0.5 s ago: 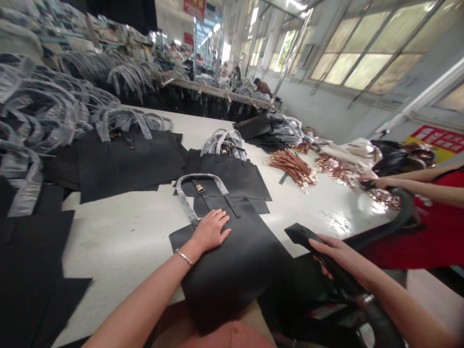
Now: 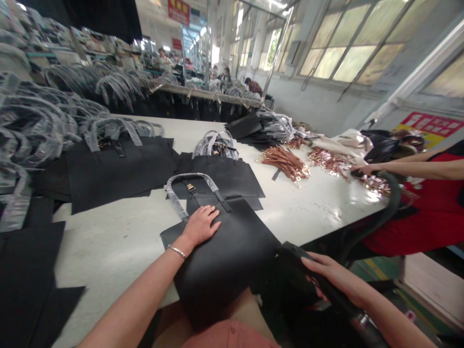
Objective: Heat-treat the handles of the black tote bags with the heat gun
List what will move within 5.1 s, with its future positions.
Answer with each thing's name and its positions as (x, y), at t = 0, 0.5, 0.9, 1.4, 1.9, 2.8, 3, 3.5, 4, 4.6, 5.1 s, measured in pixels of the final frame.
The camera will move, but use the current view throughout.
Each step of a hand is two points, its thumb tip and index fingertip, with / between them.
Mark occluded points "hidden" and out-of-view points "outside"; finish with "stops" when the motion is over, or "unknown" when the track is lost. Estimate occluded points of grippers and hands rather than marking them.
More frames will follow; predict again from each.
black heat gun with hose: (319, 279) (321, 253) (301, 259) (252, 246) (248, 230) (226, 248) (234, 249) (225, 255) (187, 238) (231, 240) (232, 239)
black tote bag panel with wrapped handle: (221, 251) (221, 251) (224, 255) (228, 272) (231, 268) (229, 270) (230, 270) (228, 269) (221, 268) (229, 251) (229, 247)
left hand: (220, 222)/(220, 212) (220, 222)/(220, 212) (222, 227)/(222, 215) (201, 255)/(199, 242) (200, 257)/(200, 245) (194, 271)/(200, 263) (195, 271)/(200, 265) (199, 273)/(202, 272) (203, 278)/(201, 283) (196, 202)/(204, 201) (197, 215)/(191, 218)
right hand: (302, 256)/(299, 258) (307, 230)/(307, 237) (289, 242)/(287, 237) (236, 236)/(235, 236) (233, 218)/(233, 216) (207, 239)/(209, 239) (210, 241)/(213, 243) (205, 243)/(206, 238) (166, 233)/(169, 229) (227, 240)/(229, 229) (231, 241)/(234, 226)

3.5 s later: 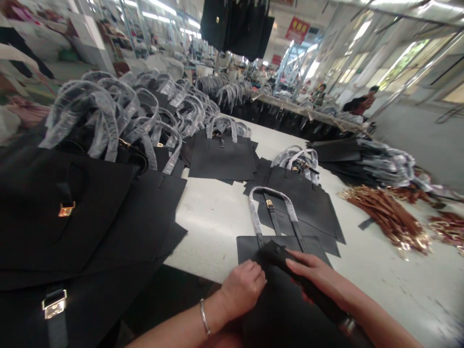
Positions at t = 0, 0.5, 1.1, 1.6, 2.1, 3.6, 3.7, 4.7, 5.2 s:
black heat gun with hose: (303, 283) (270, 241) (302, 269) (303, 268) (313, 288) (329, 309) (323, 294) (360, 317) (363, 324)
black tote bag panel with wrapped handle: (286, 295) (278, 287) (287, 275) (296, 274) (296, 292) (297, 297) (294, 293) (243, 267) (267, 278)
left hand: (263, 279)/(264, 279) (265, 287)/(261, 290) (271, 209)/(278, 211) (273, 222)/(267, 223) (273, 246)/(275, 249) (290, 271)/(293, 270) (287, 271)/(290, 271) (269, 173)/(270, 174) (301, 246)/(297, 247)
right hand: (285, 257)/(279, 251) (256, 227)/(252, 223) (304, 267)/(298, 255) (306, 271)/(303, 255) (309, 272)/(296, 252) (324, 284)/(310, 264) (319, 274)/(310, 257) (368, 316)/(352, 292) (370, 320)/(354, 299)

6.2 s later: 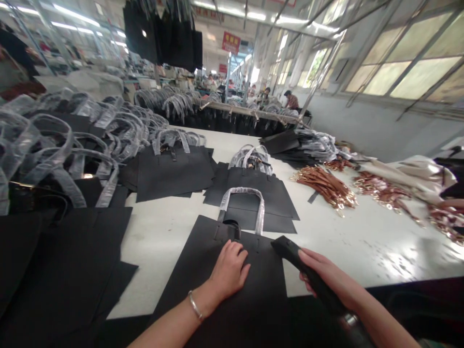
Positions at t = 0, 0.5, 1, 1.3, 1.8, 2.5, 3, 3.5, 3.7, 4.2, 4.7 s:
black heat gun with hose: (310, 276) (287, 274) (270, 256) (269, 264) (253, 241) (222, 243) (238, 214) (305, 276) (306, 287) (292, 322) (292, 292)
black tote bag panel with wrapped handle: (228, 280) (230, 276) (232, 275) (234, 273) (239, 270) (232, 270) (231, 266) (211, 248) (208, 247) stops
left hand: (248, 265)/(249, 257) (248, 266)/(246, 263) (248, 272)/(248, 260) (247, 274)/(245, 270) (247, 276)/(243, 276) (244, 279)/(243, 277) (243, 260)/(240, 247) (209, 226)/(199, 206) (208, 223)/(196, 201) (208, 223)/(197, 200) (206, 220)/(194, 197)
right hand: (297, 251)/(291, 253) (271, 254)/(266, 252) (261, 239)/(257, 234) (257, 246)/(253, 243) (238, 229)/(235, 225) (205, 232)/(205, 235) (222, 202)/(221, 197) (298, 259)/(295, 250) (300, 272)/(297, 261) (285, 314)/(274, 298) (286, 276)/(277, 262)

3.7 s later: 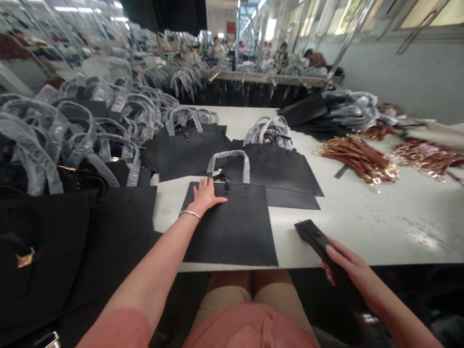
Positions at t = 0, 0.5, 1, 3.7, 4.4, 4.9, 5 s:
black heat gun with hose: (330, 259) (314, 288) (314, 263) hidden hidden hidden hidden
black tote bag panel with wrapped handle: (227, 221) (225, 221) (227, 219) (187, 161) stops
black tote bag panel with wrapped handle: (281, 168) (281, 168) (281, 168) (280, 167) (289, 189) (286, 215) (286, 219)
left hand: (226, 200)/(213, 179) (226, 199)/(214, 178) (223, 197)/(210, 175) (260, 148)/(250, 143) (262, 168)/(255, 162) (262, 187)/(255, 179) (259, 191)/(253, 181)
right hand: (324, 246)/(319, 235) (307, 281)/(294, 267) (309, 248)/(298, 236) unknown

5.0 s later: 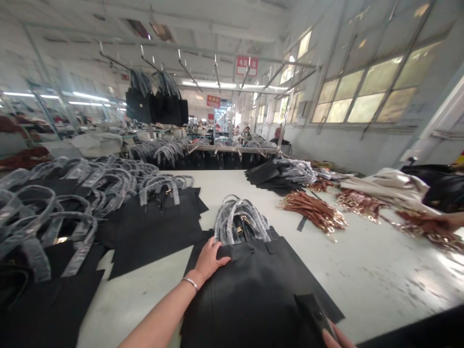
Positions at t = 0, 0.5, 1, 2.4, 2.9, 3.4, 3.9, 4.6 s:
black heat gun with hose: hidden (313, 316) (314, 291) (286, 231) (286, 226) (294, 235) outside outside
black tote bag panel with wrapped handle: (250, 295) (251, 315) (257, 319) (249, 289) (247, 288) (252, 301) (257, 326) (253, 308)
left hand: (227, 258)/(221, 246) (274, 298)/(270, 276) (276, 311)/(273, 290) (275, 293)/(275, 271) (275, 293)/(275, 272) (274, 286)/(275, 268) (271, 271)/(269, 256) (268, 256)/(266, 243)

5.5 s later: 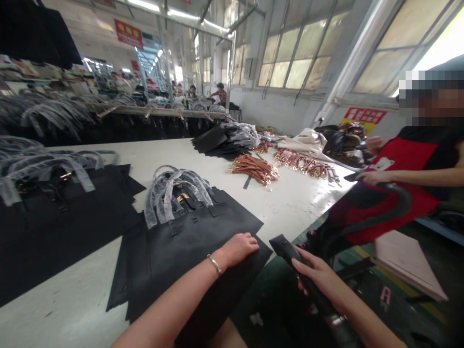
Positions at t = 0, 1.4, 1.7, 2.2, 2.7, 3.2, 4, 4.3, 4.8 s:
black heat gun with hose: (303, 276) (285, 278) (298, 264) (313, 287) (312, 288) (309, 285) stops
left hand: (255, 250)/(256, 252) (253, 247)/(257, 241) (255, 245)/(260, 242) (273, 254)/(268, 254) (262, 238)/(265, 240) (274, 257)/(269, 257) (273, 252)/(269, 251) (271, 245)/(266, 247) (266, 243)/(263, 249)
right hand: (290, 259)/(289, 246) (273, 261)/(268, 256) (289, 246)/(289, 238) (306, 269)/(305, 260) (305, 271)/(304, 260) (302, 270)/(301, 260) (301, 272)/(300, 263) (301, 273)/(301, 264) (300, 268)/(300, 258)

